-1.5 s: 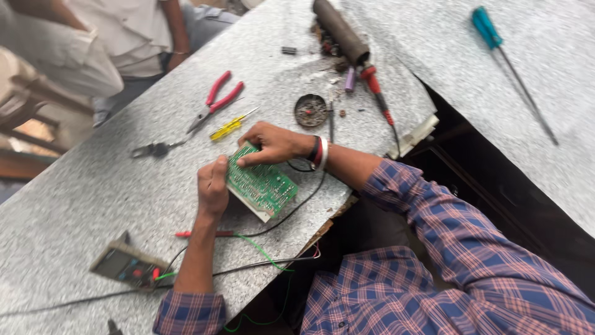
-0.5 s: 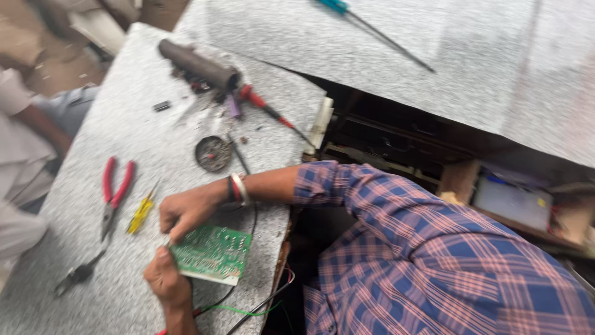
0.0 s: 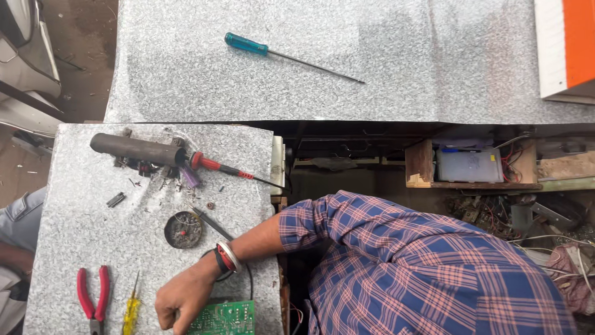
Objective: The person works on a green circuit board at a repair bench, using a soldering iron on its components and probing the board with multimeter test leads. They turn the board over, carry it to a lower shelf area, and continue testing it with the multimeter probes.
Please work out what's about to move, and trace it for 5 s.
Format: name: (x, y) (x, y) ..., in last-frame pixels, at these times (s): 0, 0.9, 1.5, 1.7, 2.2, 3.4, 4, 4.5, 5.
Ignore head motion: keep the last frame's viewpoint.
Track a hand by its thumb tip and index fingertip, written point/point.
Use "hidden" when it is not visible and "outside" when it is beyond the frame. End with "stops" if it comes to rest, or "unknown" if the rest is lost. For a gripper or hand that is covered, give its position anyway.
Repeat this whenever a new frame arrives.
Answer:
green circuit board with metal heatsink: (221, 321) (191, 313) (194, 324) (192, 321) (193, 311) (194, 295) (193, 296) (194, 292) (200, 302)
left hand: (163, 312)/(169, 315) outside outside (203, 333)/outside (206, 325)/(187, 326) (191, 310)/(185, 313) (188, 312)/(180, 316) (194, 305)/(179, 314) (201, 314)/(182, 324)
right hand: outside/(178, 319) (144, 307)/(135, 312) (176, 299)/(197, 291) (186, 295)/(206, 287) (190, 302)/(179, 287) (178, 286)/(180, 281) (176, 289)/(176, 286) (177, 281)/(182, 277) (182, 289)/(187, 273)

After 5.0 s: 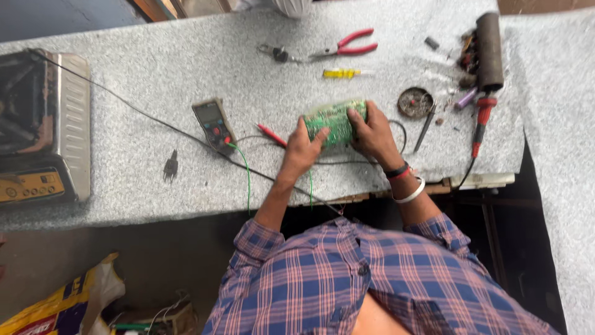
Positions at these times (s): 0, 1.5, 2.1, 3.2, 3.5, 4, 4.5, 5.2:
green circuit board with metal heatsink: (335, 124) (333, 127) (333, 130) (333, 120) (332, 121) (332, 121) (379, 218) outside
left hand: (330, 125)/(316, 112) (329, 130)/(313, 125) (330, 133)/(313, 127) (321, 124)/(316, 109) (320, 123)/(317, 111) (324, 120)/(311, 104) (364, 206)/(377, 192) outside
right hand: (349, 107)/(356, 110) (347, 112)/(350, 119) (347, 118)/(352, 123) (350, 113)/(358, 108) (348, 114)/(355, 115) (353, 118)/(356, 116) (392, 241)/(401, 235) outside

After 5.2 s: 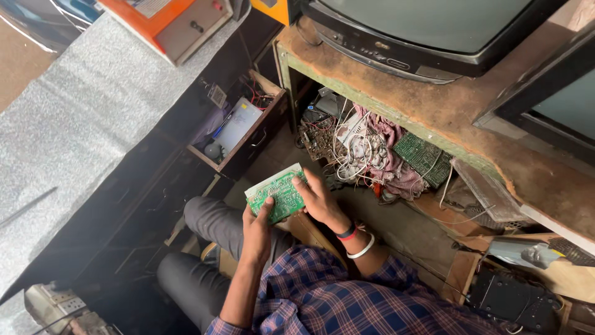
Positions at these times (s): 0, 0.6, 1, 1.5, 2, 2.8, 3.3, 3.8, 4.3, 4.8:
green circuit board with metal heatsink: (278, 195) (270, 182) (275, 183) (294, 174) (280, 173) (303, 169) (295, 156) (291, 167) (271, 165) (266, 169)
left hand: (268, 199)/(270, 193) (262, 182)/(265, 176) (267, 180)/(270, 176) (285, 170)/(285, 166) (284, 176)/(277, 170) (317, 198)/(303, 169) (316, 184)/(305, 151) (307, 194)/(300, 166) (243, 157)/(257, 147) (233, 152)/(225, 140)
right hand: (293, 178)/(289, 181) (287, 167)/(284, 165) (291, 168)/(288, 166) (314, 169)/(312, 164) (302, 162)/(302, 142) (327, 149)/(323, 117) (318, 152)/(295, 133) (313, 147)/(284, 135) (286, 161)/(287, 145) (268, 187)/(269, 163)

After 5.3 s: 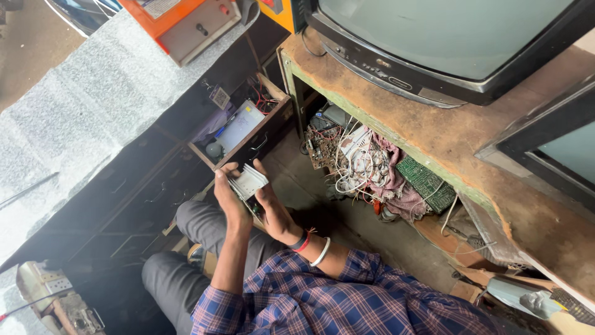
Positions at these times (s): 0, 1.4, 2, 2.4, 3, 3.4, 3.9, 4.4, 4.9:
green circuit board with metal heatsink: (249, 187) (238, 208) (225, 209) (221, 210) (241, 202) (265, 199) (311, 175) (325, 179) (319, 179)
left hand: (213, 167)/(234, 159) (189, 192)/(215, 160) (221, 232)/(179, 208) (240, 227)/(205, 193) (236, 219)/(206, 188) (264, 214)/(238, 180) (329, 211)/(302, 166) (344, 218)/(325, 169) (346, 205)/(323, 161)
right hand: (258, 195)/(258, 162) (239, 234)/(229, 177) (234, 212)/(220, 190) (230, 222)/(225, 184) (247, 195)/(229, 183) (273, 191)/(254, 177) (337, 161)/(308, 144) (362, 163)/(321, 142) (314, 173)/(323, 144)

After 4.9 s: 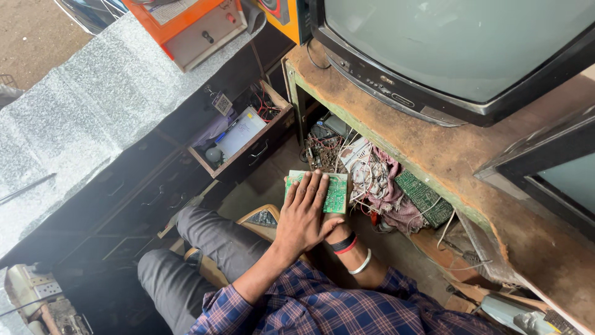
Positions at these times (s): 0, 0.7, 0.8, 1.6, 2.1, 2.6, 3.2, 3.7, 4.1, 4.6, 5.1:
green circuit board with metal heatsink: (318, 192) (293, 200) (282, 199) (242, 201) (222, 215) (196, 260) (231, 223) (249, 218) (269, 217) (256, 220) (249, 220)
left hand: (344, 219)/(323, 174) (319, 214)/(289, 184) (305, 212)/(273, 185) (244, 209)/(207, 191) (213, 215)/(166, 213) (187, 257)/(175, 257) (228, 220)/(210, 223) (252, 217)/(226, 207) (268, 214)/(254, 197) (250, 209)/(248, 203) (224, 203)/(226, 187)
right hand: (313, 185)/(324, 156) (277, 202)/(276, 175) (264, 213)/(257, 187) (252, 172)/(227, 182) (226, 182)/(196, 209) (194, 220)/(188, 237) (229, 202)/(227, 195) (256, 199)/(254, 188) (279, 208)/(277, 194) (264, 203)/(268, 199) (256, 203)/(258, 197)

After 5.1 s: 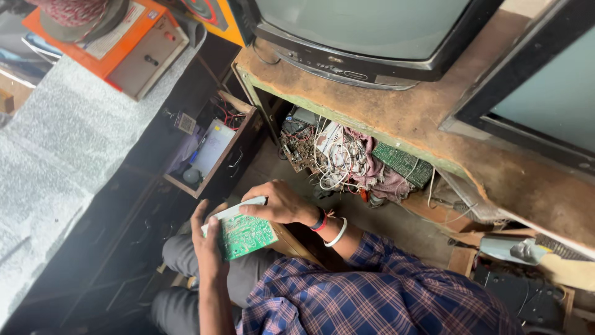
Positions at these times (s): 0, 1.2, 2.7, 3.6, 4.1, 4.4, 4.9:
green circuit board with metal heatsink: (242, 229) (239, 246) outside outside outside outside outside
left hand: (212, 219)/(211, 204) (157, 255)/(190, 227) outside outside outside outside outside
right hand: (243, 210)/(244, 204) (231, 211)/(221, 222) outside outside outside outside outside

